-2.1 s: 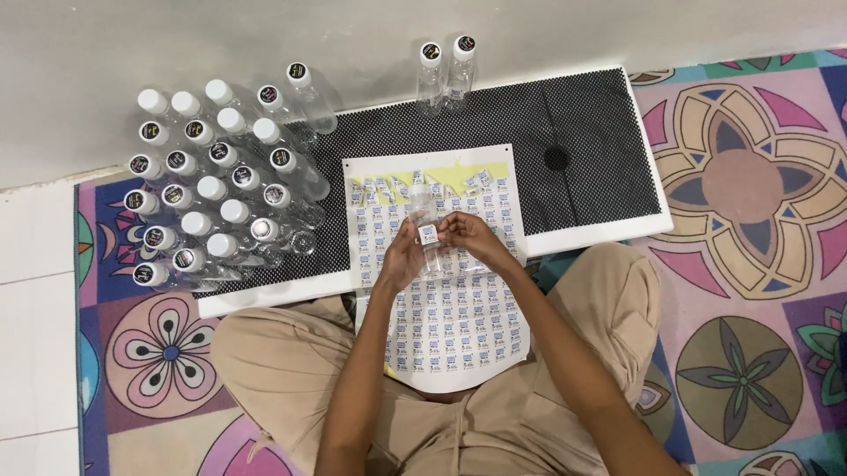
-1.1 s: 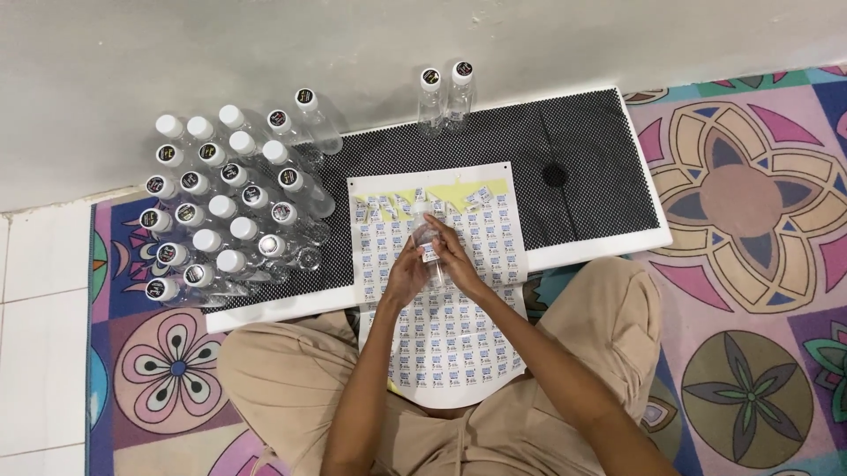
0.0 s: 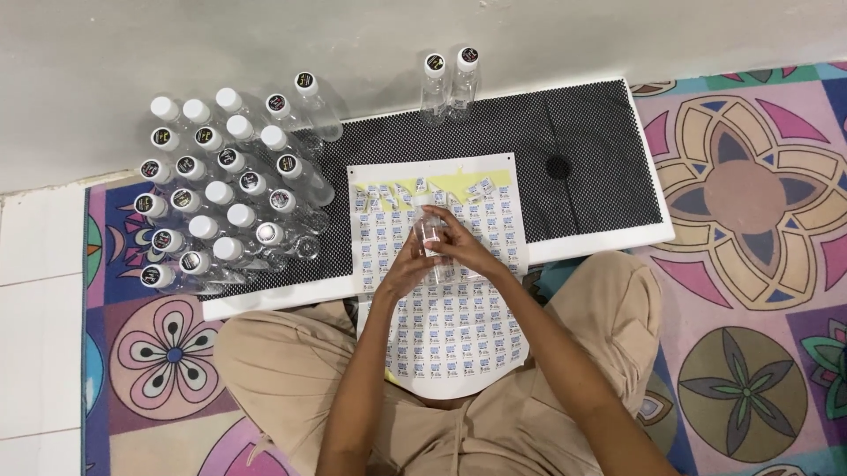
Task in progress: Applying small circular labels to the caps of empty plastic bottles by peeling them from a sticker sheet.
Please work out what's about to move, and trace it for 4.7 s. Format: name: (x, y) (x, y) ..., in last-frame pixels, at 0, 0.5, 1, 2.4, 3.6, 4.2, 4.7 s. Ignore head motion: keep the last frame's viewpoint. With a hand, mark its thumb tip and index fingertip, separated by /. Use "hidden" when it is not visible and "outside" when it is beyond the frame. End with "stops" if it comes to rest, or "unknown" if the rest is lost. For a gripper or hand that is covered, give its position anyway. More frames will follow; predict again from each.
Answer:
left hand: (443, 259)/(432, 212) (436, 246)/(433, 211) (428, 239)/(431, 211) (437, 247)/(437, 214) (435, 255)/(434, 224) (443, 246)/(428, 210) (439, 242)/(424, 210)
right hand: (425, 248)/(423, 207) (425, 254)/(423, 210) (424, 256)/(420, 207) (435, 247)/(425, 207) (432, 265)/(421, 212) (434, 230)/(432, 199) (439, 219)/(426, 200)

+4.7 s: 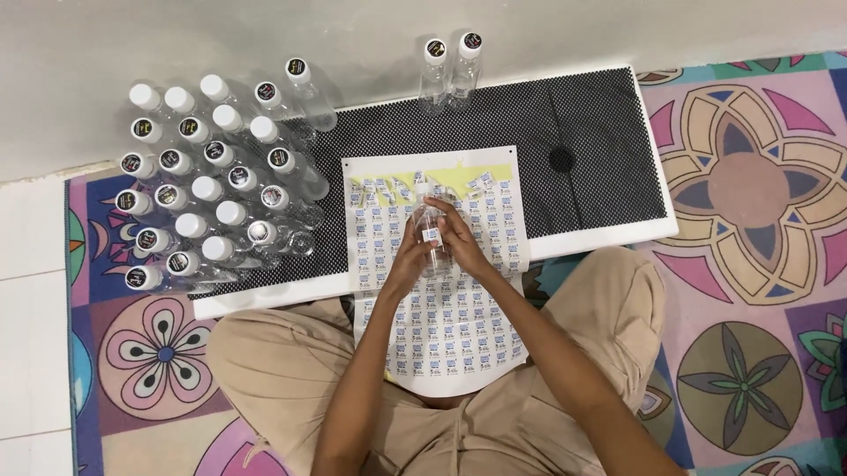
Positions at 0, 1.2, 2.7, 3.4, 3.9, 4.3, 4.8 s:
left hand: (439, 239)/(423, 205) (437, 237)/(417, 195) (442, 260)/(412, 199) (444, 256)/(416, 199) (429, 234)/(416, 201) (439, 246)/(418, 200) (425, 234)/(419, 201)
right hand: (440, 216)/(426, 195) (428, 250)/(430, 194) (428, 255)/(426, 200) (430, 234)/(427, 195) (427, 266)/(425, 198) (430, 237)/(427, 196) (427, 254)/(424, 199)

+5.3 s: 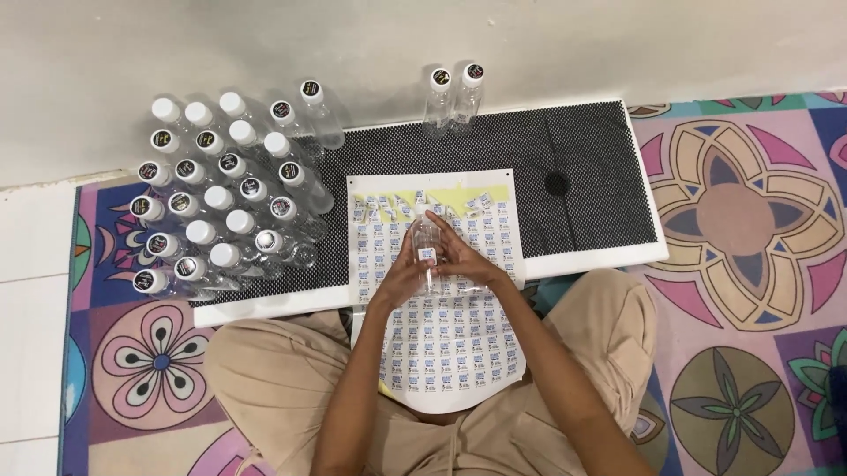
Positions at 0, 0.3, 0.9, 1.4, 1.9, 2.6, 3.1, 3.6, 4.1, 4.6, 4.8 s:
left hand: (439, 262)/(419, 219) (442, 266)/(419, 218) (427, 244)/(421, 217) (441, 266)/(421, 219) (425, 251)/(420, 217) (439, 268)/(421, 219) (427, 247)/(423, 218) (441, 272)/(419, 222) stops
right hand: (429, 275)/(428, 211) (436, 249)/(432, 211) (426, 276)/(425, 211) (434, 245)/(430, 210) (422, 264)/(425, 205) (430, 245)/(429, 213) (424, 269)/(425, 210) (428, 260)/(429, 215) (432, 239)/(429, 212) (440, 233)/(430, 209) (429, 249)/(428, 211)

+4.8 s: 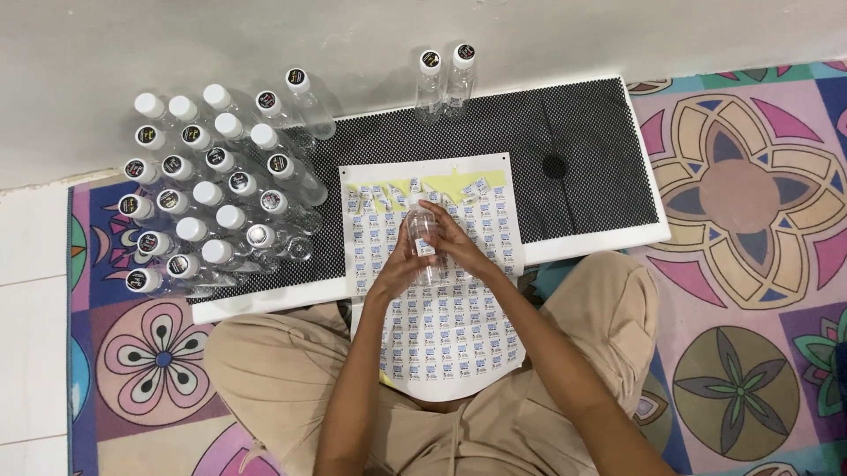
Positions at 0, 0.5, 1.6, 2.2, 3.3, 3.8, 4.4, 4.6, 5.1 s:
left hand: (440, 258)/(413, 207) (428, 240)/(413, 205) (437, 251)/(415, 207) (422, 235)/(414, 210) (430, 240)/(417, 208) (435, 256)/(417, 210) (429, 242)/(419, 211) (435, 248)/(419, 207) (437, 259)/(417, 211)
right hand: (423, 238)/(421, 200) (421, 267)/(419, 203) (426, 242)/(421, 202) (420, 264)/(418, 202) (427, 252)/(421, 200) (425, 238)/(421, 201) (427, 259)/(421, 203) (429, 245)/(422, 202) (433, 234)/(423, 202)

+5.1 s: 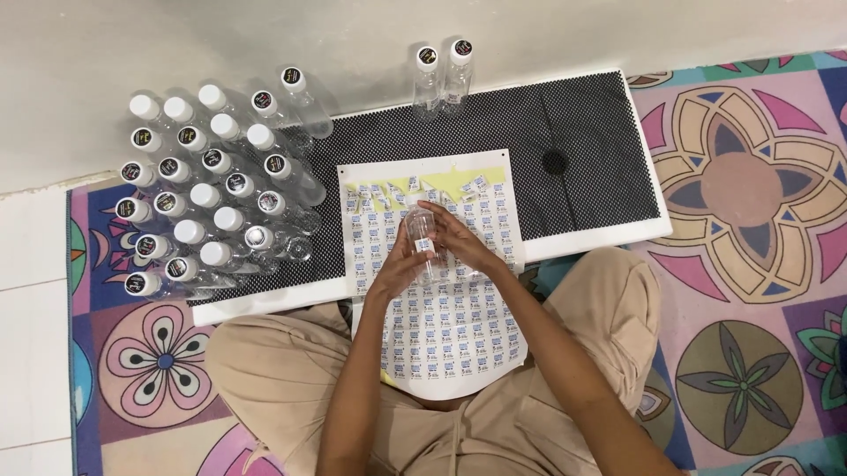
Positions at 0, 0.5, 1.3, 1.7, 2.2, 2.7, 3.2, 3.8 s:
left hand: (437, 258)/(416, 209) (433, 243)/(419, 207) (426, 240)/(416, 209) (435, 250)/(417, 208) (425, 238)/(417, 211) (435, 255)/(416, 208) (430, 245)/(417, 210) (433, 260)/(412, 212)
right hand: (432, 232)/(422, 201) (433, 226)/(420, 198) (422, 261)/(418, 202) (425, 242)/(420, 202) (424, 265)/(418, 205) (425, 238)/(419, 201) (425, 260)/(418, 203) (427, 247)/(420, 204)

